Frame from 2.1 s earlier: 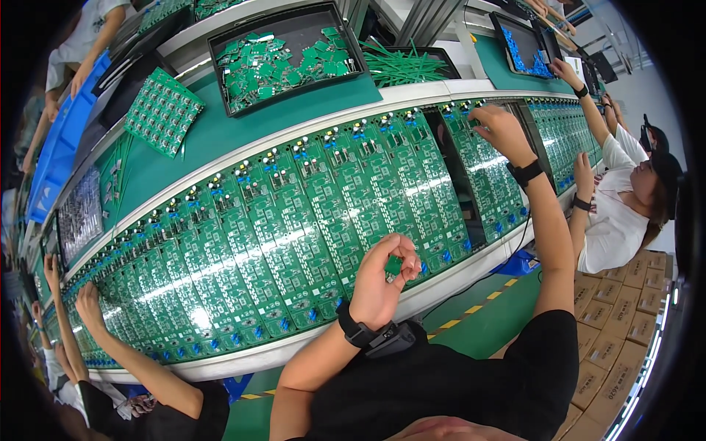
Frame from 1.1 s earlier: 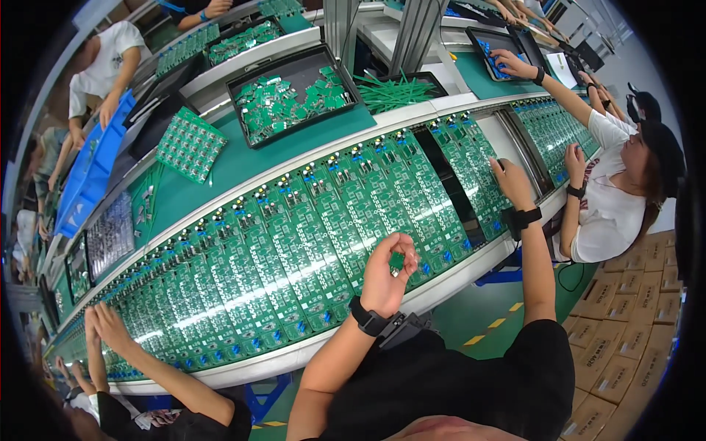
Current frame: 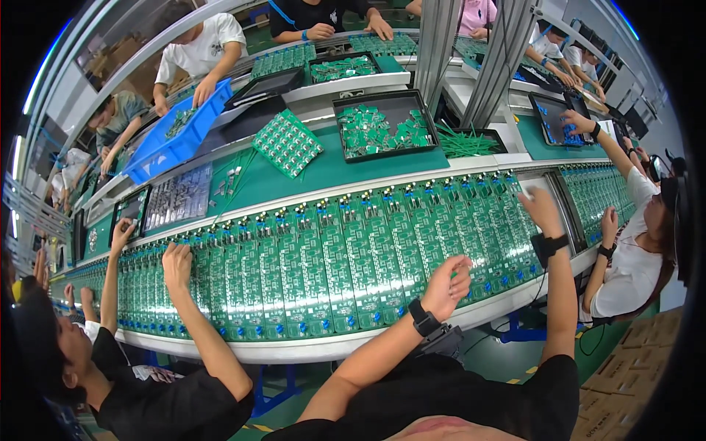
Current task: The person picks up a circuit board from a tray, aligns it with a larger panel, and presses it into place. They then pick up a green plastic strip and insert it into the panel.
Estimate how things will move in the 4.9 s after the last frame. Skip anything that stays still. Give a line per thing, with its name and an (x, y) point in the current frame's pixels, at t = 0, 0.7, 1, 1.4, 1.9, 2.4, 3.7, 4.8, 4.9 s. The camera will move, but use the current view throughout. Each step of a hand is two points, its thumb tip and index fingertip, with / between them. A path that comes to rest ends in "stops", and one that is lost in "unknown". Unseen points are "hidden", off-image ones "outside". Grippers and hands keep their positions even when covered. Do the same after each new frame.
handful of small green circuit boards: (455, 276) (440, 263) (443, 272) (446, 280) (449, 279) (450, 279) (452, 274) stops
left hand: (459, 256)/(467, 265) (429, 246)/(445, 230) (450, 265)/(452, 238) (453, 267)/(457, 247) (453, 281)/(454, 265) (455, 277)/(458, 264) (452, 254)/(459, 263) stops
right hand: (515, 195)/(524, 195) (406, 131)/(409, 128) (424, 125)/(422, 122) (504, 162)/(502, 161) (521, 194)/(521, 186) (520, 190)/(517, 184) (513, 190)/(511, 182) (520, 186)/(517, 182) (520, 184)/(517, 180)

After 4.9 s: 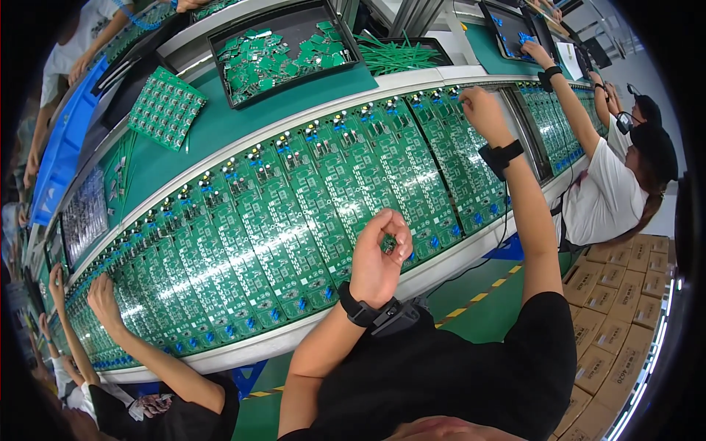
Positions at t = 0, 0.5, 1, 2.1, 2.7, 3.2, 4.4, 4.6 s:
green panel of small circuit boards: (168, 107) (168, 107) (168, 107) (168, 107) (168, 107) (174, 104) (340, 188) (326, 184)
left hand: (386, 213)/(396, 227) (390, 213)/(399, 227) (391, 212)/(399, 227) (355, 201)/(387, 176) (162, 121)/(165, 118) (179, 116)/(166, 131) (335, 210)/(329, 193) (318, 191)/(318, 183)
right hand: (468, 103)/(463, 99) (470, 104)/(465, 99) (467, 104)/(464, 100) (402, 189)/(390, 182) (372, 209)/(358, 194) (466, 217)/(462, 210) (370, 210)/(346, 198) (349, 191)/(329, 186)

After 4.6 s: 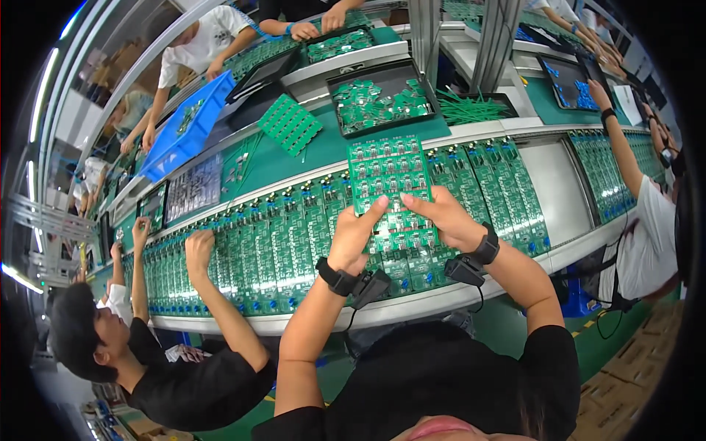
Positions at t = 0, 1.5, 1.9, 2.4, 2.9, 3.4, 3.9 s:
green panel of small circuit boards: (393, 196) (433, 134) (410, 179) (430, 240) (442, 246) (437, 247) (446, 250)
left hand: (385, 197)/(388, 196) (300, 126)/(288, 125) (377, 128)/(386, 148) (400, 166)/(409, 196) (413, 190)/(416, 221) (400, 190)/(410, 208) (419, 200)/(421, 210)
right hand: (405, 199)/(394, 196) (435, 132)/(427, 115) (421, 168)/(405, 156) (421, 194)/(417, 188) (430, 214)/(418, 207) (426, 208)/(423, 207) (442, 199)/(440, 211)

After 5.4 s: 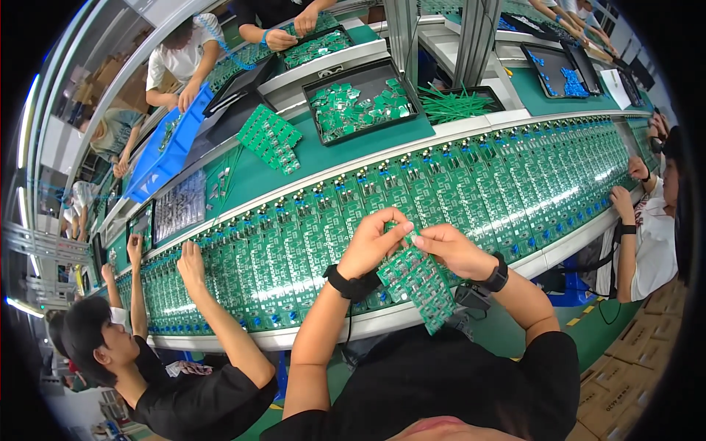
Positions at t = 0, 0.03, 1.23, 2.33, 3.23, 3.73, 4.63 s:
green panel of small circuit boards: (417, 281) (417, 282) (421, 255) (424, 261) (421, 265) (422, 235) (425, 241)
left hand: (409, 224)/(405, 231) (409, 224)/(405, 231) (393, 204)/(395, 217) (410, 212)/(407, 224) (404, 206)/(406, 214) (385, 200)/(389, 209) (402, 205)/(405, 217)
right hand: (414, 242)/(412, 254) (414, 239)/(413, 253) (416, 217)/(415, 218) (422, 221)/(417, 226) (420, 216)/(411, 230) (427, 197)/(419, 208) (422, 204)/(416, 203)

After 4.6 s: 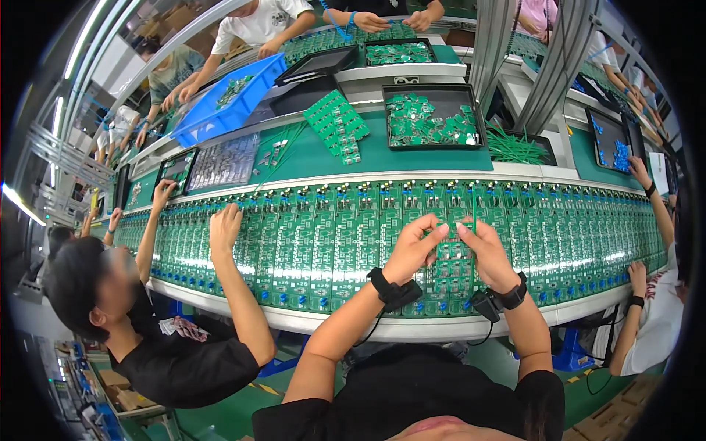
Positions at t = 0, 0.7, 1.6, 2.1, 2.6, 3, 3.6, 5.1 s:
green panel of small circuit boards: (453, 262) (455, 265) (462, 260) (462, 258) (467, 206) (465, 188) (464, 147) (456, 143)
left hand: (444, 222)/(442, 234) (450, 229)/(445, 234) (446, 223)/(448, 227) (447, 227)/(445, 234) (441, 179)/(441, 190) (446, 162)/(445, 176) (435, 106)/(431, 115) (438, 125)/(440, 145)
right hand: (461, 227)/(455, 225) (459, 229)/(453, 232) (465, 233)/(452, 242) (461, 230)/(454, 234) (474, 185)/(470, 193) (455, 163)/(459, 174) (454, 124)/(456, 129) (456, 137)/(450, 144)

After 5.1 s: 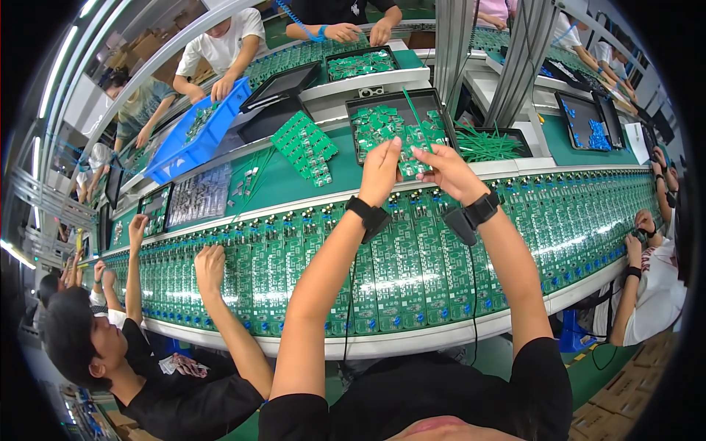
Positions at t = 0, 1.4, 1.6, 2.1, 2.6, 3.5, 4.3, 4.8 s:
green panel of small circuit boards: (417, 154) (425, 192) (425, 191) (415, 196) (430, 192) (428, 198) (439, 200) (414, 201)
left hand: (397, 139)/(401, 158) (407, 159)/(409, 177) (408, 167)/(409, 184) (408, 163)/(416, 177) (415, 171)/(417, 186) (410, 174)/(416, 198) (416, 179)/(430, 200) (415, 190)/(417, 207)
right hand: (416, 149)/(411, 156) (430, 171)/(418, 185) (430, 166)/(418, 180) (425, 156)/(419, 186) (435, 158)/(433, 193) (423, 176)/(416, 196) (446, 175)/(433, 205) (409, 212)/(425, 219)

